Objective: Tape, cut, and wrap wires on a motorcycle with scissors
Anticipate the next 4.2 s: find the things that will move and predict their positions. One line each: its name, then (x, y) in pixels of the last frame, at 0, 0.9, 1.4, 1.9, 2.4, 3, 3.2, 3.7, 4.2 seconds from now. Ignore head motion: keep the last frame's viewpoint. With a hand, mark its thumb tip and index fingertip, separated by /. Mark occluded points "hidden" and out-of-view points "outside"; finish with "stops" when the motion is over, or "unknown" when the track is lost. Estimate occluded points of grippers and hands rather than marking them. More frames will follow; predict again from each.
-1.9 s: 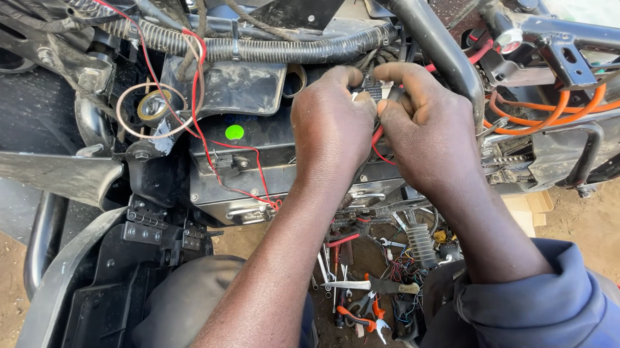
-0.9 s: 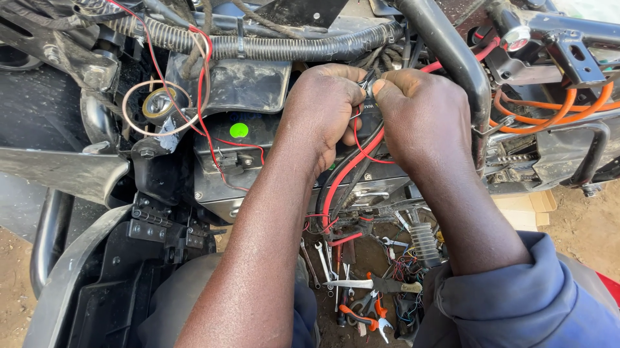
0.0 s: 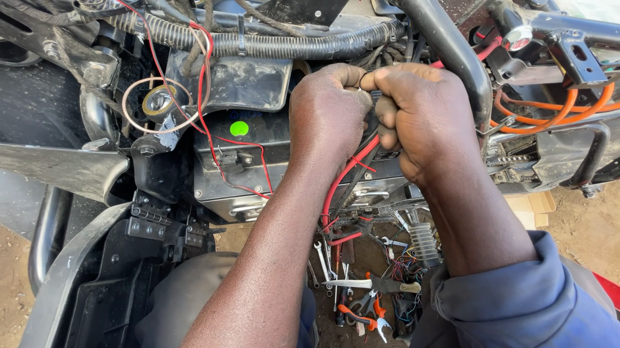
thin red wire with white connector: (358, 161) (365, 160) (349, 129) (362, 133) (364, 135) (365, 143) (364, 142) (360, 142) (379, 143)
left hand: (358, 100)/(374, 81) (344, 91)/(348, 84) (361, 100)/(367, 93) (356, 103)/(360, 96) (356, 106)/(371, 91) (361, 78)/(371, 88) (355, 80)/(360, 77) (353, 79)/(363, 64) (290, 56)/(312, 9)
right hand: (380, 77)/(365, 87) (379, 97)/(370, 87) (390, 107)/(381, 67) (370, 94)/(367, 79) (377, 77)/(372, 68) (402, 102)/(386, 78) (388, 86)/(382, 69) (377, 75)/(374, 80) (447, 87)/(419, 77)

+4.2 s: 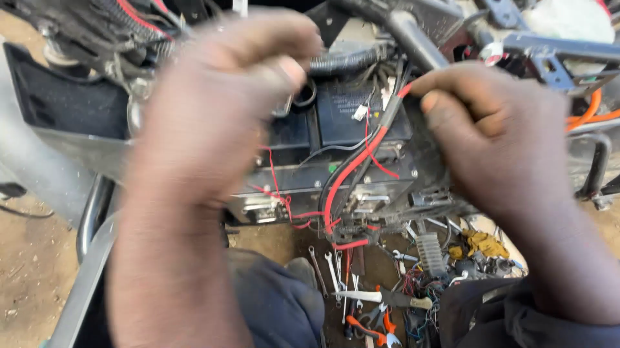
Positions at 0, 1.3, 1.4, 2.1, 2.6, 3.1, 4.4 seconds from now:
black electrical tape roll: (304, 93) (415, 109) (407, 122) (416, 127) (413, 124) (409, 122) (417, 97)
left hand: (299, 77)/(318, 41) (401, 140)/(411, 73) (416, 126)/(425, 106) (405, 133)/(425, 118) (398, 118)/(424, 89) (396, 115)/(416, 101) (421, 132)/(425, 112)
right hand: (434, 102)/(411, 94) (431, 142)/(443, 105) (416, 157)/(428, 120) (417, 143)/(413, 135) (420, 154)/(408, 138) (418, 152)/(406, 140) (449, 117)/(461, 103)

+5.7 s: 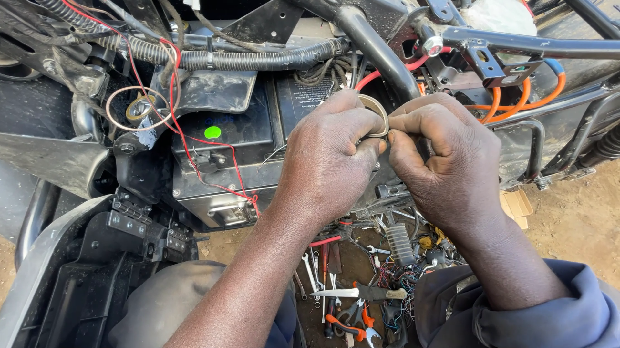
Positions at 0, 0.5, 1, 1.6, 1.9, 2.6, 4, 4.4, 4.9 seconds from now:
black electrical tape roll: (370, 116) (369, 115) (370, 124) (364, 124) (359, 120) (359, 121) (358, 133) (358, 131) (364, 143)
left hand: (373, 146)/(376, 142) (381, 144)/(380, 137) (379, 155)/(380, 149) (371, 153)/(374, 145) (370, 142)/(372, 134) (369, 143)/(369, 140) (364, 155)/(353, 156) (363, 149)/(360, 151) (359, 169)/(336, 163)
right hand: (398, 136)/(389, 131) (408, 133)/(394, 122) (402, 138)/(400, 140) (396, 143)/(392, 141) (396, 138)/(384, 125) (392, 139)/(383, 128) (388, 143)/(387, 148) (387, 142)/(380, 139) (387, 158)/(394, 160)

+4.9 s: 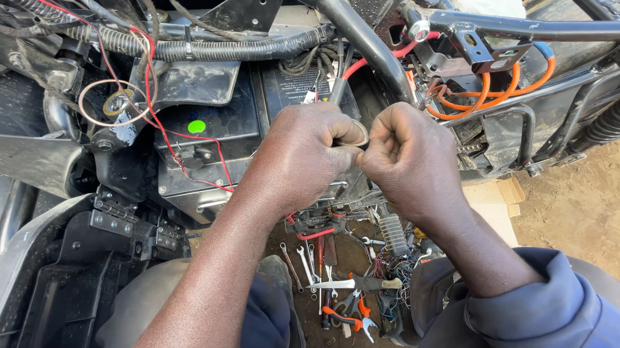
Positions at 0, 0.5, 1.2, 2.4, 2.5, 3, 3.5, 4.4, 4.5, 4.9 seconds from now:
black electrical tape roll: (354, 133) (349, 127) (360, 82) (330, 123) (328, 125) (331, 121) (332, 115) (333, 117) stops
thin red wire with white connector: (343, 153) (343, 153) (343, 153) (306, 168) (306, 169) (310, 178) (327, 184) (330, 188) stops
left hand: (350, 160)/(326, 155) (357, 146)/(357, 140) (369, 112)/(335, 102) (299, 91)/(301, 87) (300, 89)/(302, 87) (299, 100)/(312, 116) (300, 104)/(306, 128) (315, 103)/(308, 99) (315, 107)/(305, 96) (315, 109)/(314, 96)
right hand: (379, 148)/(385, 150) (368, 132)/(368, 135) (377, 112)/(369, 97) (333, 125)/(329, 123) (328, 129)/(321, 129) (330, 118)/(332, 139) (333, 128)/(331, 110) (334, 124)/(329, 108) (335, 120)/(335, 101) (340, 112)/(337, 97)

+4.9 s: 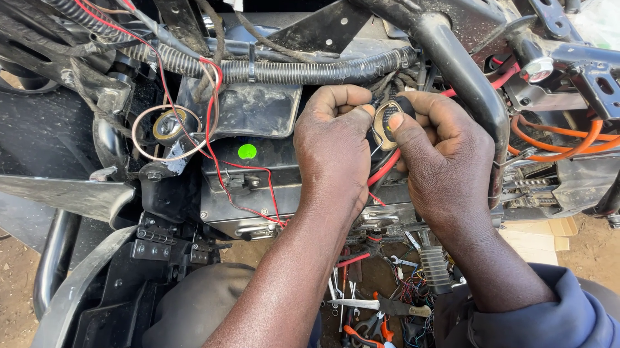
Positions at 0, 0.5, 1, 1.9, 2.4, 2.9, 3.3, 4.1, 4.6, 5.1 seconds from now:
black electrical tape roll: (392, 123) (396, 119) (403, 116) (391, 112) (381, 98) (375, 93) (373, 89) (372, 98) (381, 109) (393, 111)
thin red wire with white connector: (374, 197) (371, 194) (370, 179) (362, 194) (366, 191) hidden hidden hidden (360, 165) (356, 178)
left hand: (368, 112)/(369, 98) (369, 115)/(372, 80) (378, 108)/(372, 92) (359, 116)/(366, 104) (365, 118)/(358, 122) (377, 119)/(367, 103) (380, 115)/(368, 109) (382, 109)/(370, 99) (371, 113)/(375, 91) (378, 101)/(386, 111)
right hand: (398, 118)/(395, 101) (394, 128)/(396, 95) (397, 131)/(401, 91) (378, 152)/(414, 72) (400, 123)/(390, 80) (395, 108)/(385, 73) (390, 96)/(378, 74) (390, 122)/(398, 97) (384, 119)/(392, 97) (390, 117)/(396, 99)

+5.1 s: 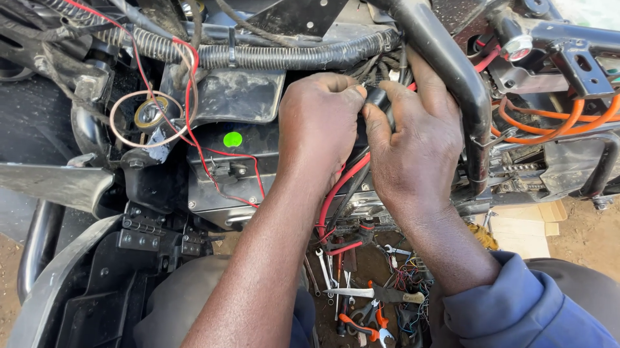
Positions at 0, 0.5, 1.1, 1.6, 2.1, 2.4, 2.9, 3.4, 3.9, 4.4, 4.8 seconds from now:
black electrical tape roll: (377, 101) (381, 91) (383, 80) (369, 74) (361, 74) (348, 84) (360, 88) (370, 91) (379, 93) (375, 103) (383, 96)
thin red wire with white connector: (342, 170) (358, 181) (358, 182) (379, 188) (384, 190) (388, 191) (395, 194) (365, 173) (371, 141) (338, 180) (356, 179)
left hand: (362, 91)/(370, 101) (352, 99)/(351, 95) (355, 105)/(356, 93) (368, 108)/(360, 105) (379, 108)/(365, 107) (378, 109)/(370, 105) (386, 91)/(369, 89) (354, 90)/(355, 96) (357, 90)/(365, 105) (344, 100)/(357, 105) (355, 99)/(342, 84)
right hand: (374, 107)/(380, 88) (373, 85)/(385, 74) (382, 119)/(406, 57) (400, 81)/(388, 55) (399, 108)/(395, 52) (381, 105)/(372, 70) (377, 97)/(380, 50) (381, 119)/(394, 65) (374, 102)/(384, 76) (378, 123)/(382, 85) (384, 111)/(383, 79)

